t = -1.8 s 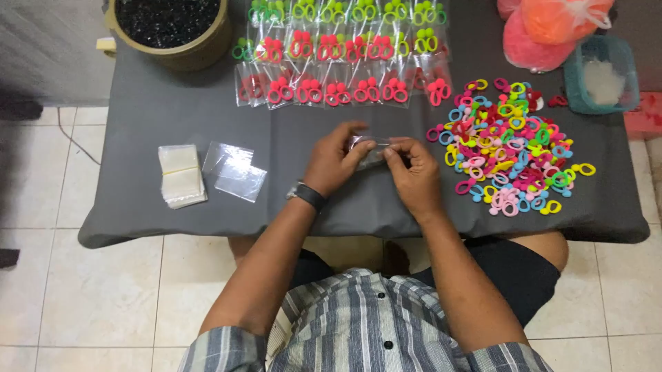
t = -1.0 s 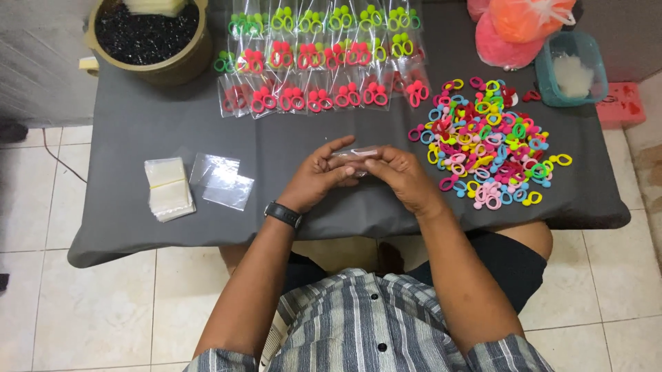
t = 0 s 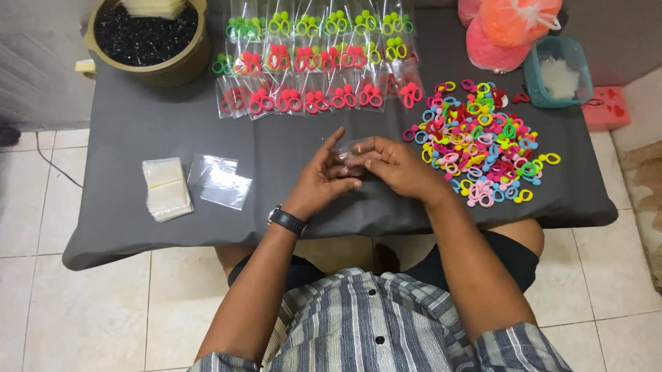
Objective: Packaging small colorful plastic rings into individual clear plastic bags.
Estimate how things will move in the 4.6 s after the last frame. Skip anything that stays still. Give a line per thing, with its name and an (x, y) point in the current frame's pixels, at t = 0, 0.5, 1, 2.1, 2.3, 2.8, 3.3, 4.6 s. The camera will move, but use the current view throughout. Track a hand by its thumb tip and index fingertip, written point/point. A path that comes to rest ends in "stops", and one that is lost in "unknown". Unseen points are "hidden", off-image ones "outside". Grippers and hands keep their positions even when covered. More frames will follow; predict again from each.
clear plastic bag: (352, 155) (355, 166) (344, 167) (343, 167) (346, 167) (354, 163) (355, 164) (346, 167)
green ring with bead: (484, 120) (484, 120) hidden (446, 99) (394, 119) (357, 135) (360, 139) (347, 160)
left hand: (359, 184)/(339, 128) (364, 183)/(353, 137) (346, 164)/(339, 133) (340, 160)/(341, 157) (343, 158)/(347, 158) (344, 158)/(351, 158) (343, 159)/(350, 157) (346, 163)/(346, 145)
right hand: (366, 164)/(350, 149) (367, 176)/(353, 169) (424, 101)/(415, 92) (455, 93)/(458, 86) (404, 116)/(405, 104) (365, 136)/(365, 124) (367, 138)/(365, 129) (354, 159)/(350, 150)

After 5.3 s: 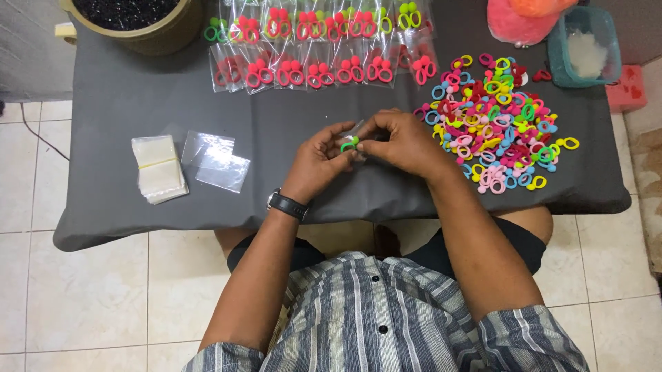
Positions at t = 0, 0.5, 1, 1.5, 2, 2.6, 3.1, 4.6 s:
clear plastic bag: (351, 142) (354, 146) (353, 139) (336, 126) (330, 123) (339, 129) (348, 139) (354, 142)
green ring with bead: (349, 145) (346, 143) (347, 150) (329, 133) (327, 131) (333, 130) (343, 136) (348, 146)
green ring with bead: hidden hidden (510, 90) (510, 90) (510, 90) (496, 86) (440, 97) (360, 155)
left hand: (357, 155)/(352, 121) (355, 152)/(352, 121) (358, 157)/(354, 122) (336, 138)/(332, 116) (331, 138)/(327, 114) (336, 137)/(335, 120) (346, 145)/(347, 127) (350, 151)/(354, 132)
right hand: (357, 148)/(359, 137) (358, 146)/(358, 132) (360, 151)/(358, 143) (368, 189)/(354, 171) (388, 295)/(355, 290) (494, 110)/(496, 101) (438, 101)/(441, 80) (364, 153)/(358, 147)

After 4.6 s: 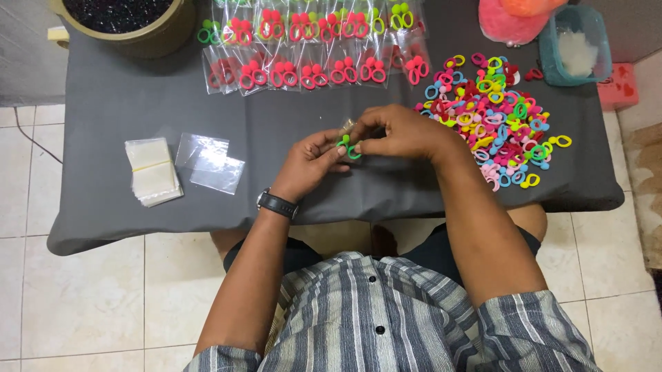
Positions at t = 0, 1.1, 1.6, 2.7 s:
clear plastic bag: (349, 139) (339, 123) outside outside
green ring with bead: (342, 144) (330, 128) outside outside
green ring with bead: (354, 151) (343, 128) outside outside
left hand: (345, 149)/(349, 130) (332, 132)/(329, 120) outside outside
right hand: (359, 150)/(352, 143) (356, 123)/(355, 112) (346, 149)/(341, 142) (348, 145)/(342, 137)

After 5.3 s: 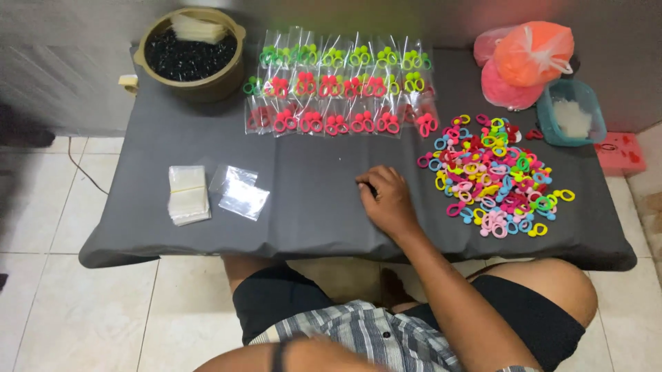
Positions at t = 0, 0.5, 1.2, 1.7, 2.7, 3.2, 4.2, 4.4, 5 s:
clear plastic bag: (244, 200) (255, 204) (245, 186) (317, 189) (361, 198) (363, 196) (380, 187) (384, 186) (378, 185)
right hand: (364, 185)/(358, 182) (367, 184)/(361, 182) (368, 184)/(361, 183) (352, 187)/(351, 174) (366, 187)/(373, 196) (365, 187)/(373, 196) (391, 180)/(395, 167) (388, 187)/(395, 179) (390, 185)/(394, 186)

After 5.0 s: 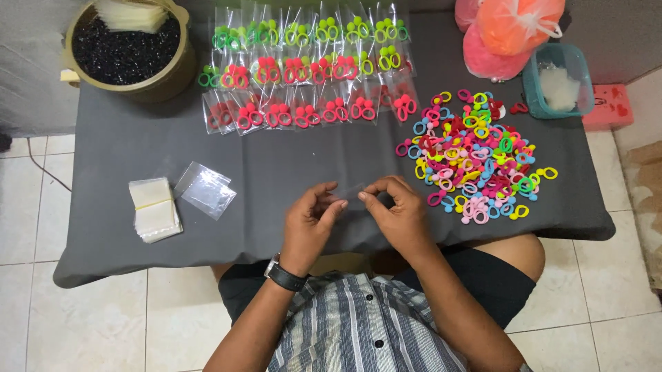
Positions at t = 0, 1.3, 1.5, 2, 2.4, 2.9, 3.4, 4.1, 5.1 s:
clear plastic bag: (349, 196) (349, 180) (326, 183) (315, 172) (317, 158) (323, 159) (326, 161) stops
green ring with bead: (479, 117) (479, 117) (476, 113) (472, 107) (375, 118) (325, 140) (326, 156) (322, 162) (313, 163)
left hand: (344, 203)/(336, 183) (345, 196)/(340, 164) (334, 191)/(322, 160) (326, 177)/(309, 148) (329, 162)/(311, 132) (333, 167)/(319, 132) (333, 171)/(322, 134) (333, 171)/(324, 140) (329, 167)/(321, 141)
right hand: (362, 192)/(367, 193) (365, 175)/(358, 165) (455, 113)/(452, 103) (484, 102)/(480, 93) (383, 121)/(386, 108) (336, 145)/(330, 133) (334, 148)/(325, 138) (329, 163)/(328, 149) (327, 158)/(320, 151)

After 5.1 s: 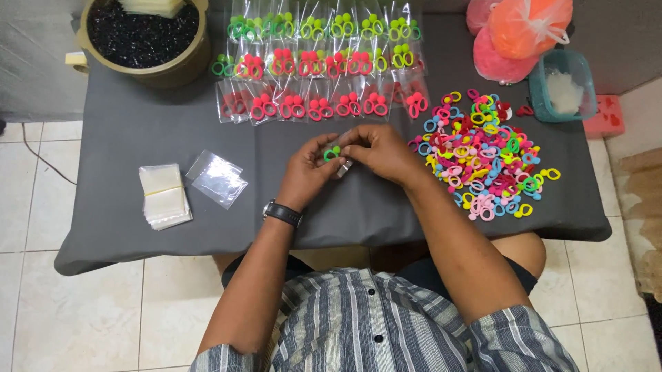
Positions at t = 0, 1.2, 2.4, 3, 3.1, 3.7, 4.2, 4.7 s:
clear plastic bag: (339, 158) (327, 149) (342, 155) (351, 153) (351, 158) (348, 151) stops
green ring with bead: hidden (492, 103) (362, 134) (353, 154) (353, 159) (351, 159) (351, 161) (351, 165)
left hand: (343, 160)/(335, 135) (332, 152)/(326, 138) (345, 164)/(341, 142) (346, 167)/(344, 143) (347, 168)/(346, 144) (343, 165)/(342, 142) stops
right hand: (343, 150)/(336, 143) (499, 109)/(496, 98) (367, 139)/(361, 125) (362, 151)/(354, 144) (360, 155)/(353, 148) (356, 156)/(352, 148) (361, 157)/(354, 140) (360, 155)/(349, 122)

